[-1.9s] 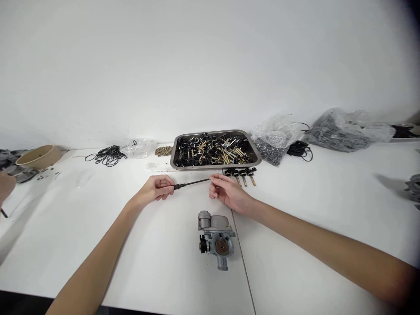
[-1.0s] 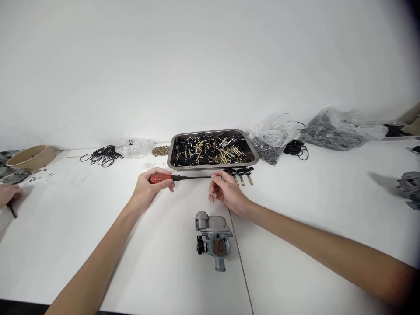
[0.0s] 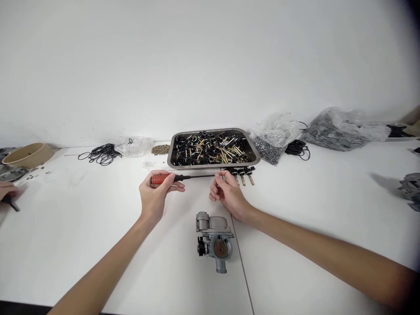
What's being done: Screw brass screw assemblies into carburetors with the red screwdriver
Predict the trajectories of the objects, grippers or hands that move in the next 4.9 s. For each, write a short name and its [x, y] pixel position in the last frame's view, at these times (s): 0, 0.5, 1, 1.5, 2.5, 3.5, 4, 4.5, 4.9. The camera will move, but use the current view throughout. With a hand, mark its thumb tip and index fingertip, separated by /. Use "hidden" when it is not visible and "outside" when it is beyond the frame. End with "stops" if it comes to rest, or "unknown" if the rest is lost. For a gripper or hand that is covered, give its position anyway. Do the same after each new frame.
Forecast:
red-handled screwdriver: [178, 178] [165, 171] [121, 145] [148, 179] [202, 198] [235, 224] [240, 224] [241, 226] [239, 223]
small brass screw: [220, 175] [206, 174] [188, 175] [217, 238] hidden hidden hidden hidden hidden
left hand: [175, 174]/[169, 175] [157, 165]/[155, 168] [101, 130]/[107, 132] [97, 109]/[120, 113] [220, 218]/[221, 207] unknown
right hand: [214, 174]/[218, 178] [213, 173]/[211, 178] [242, 239]/[199, 207] [232, 273]/[197, 249] [229, 272]/[197, 245] [234, 275]/[194, 242] [231, 277]/[208, 253] [231, 278]/[201, 251] [229, 275]/[203, 253]

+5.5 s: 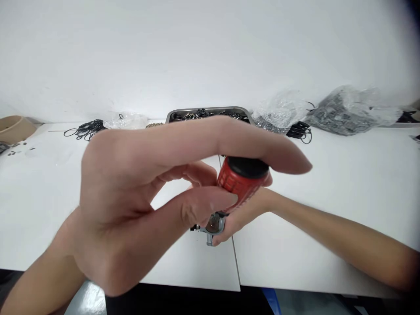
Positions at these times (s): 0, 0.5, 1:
right hand: [220, 247]/[197, 227] [219, 247]/[191, 224] [218, 244]/[189, 222]

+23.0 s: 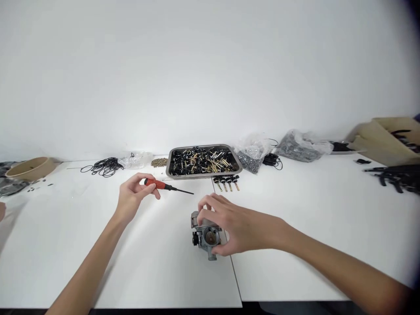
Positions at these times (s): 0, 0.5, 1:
red-handled screwdriver: [164, 186] [177, 200] [173, 202]
gray metal carburetor: [207, 234] [209, 238] [316, 191]
left hand: [156, 186]/[152, 180] [169, 205]/[170, 201] [146, 212]/[144, 214]
right hand: [215, 253]/[201, 229] [228, 245]/[219, 245] [329, 188]/[318, 186]

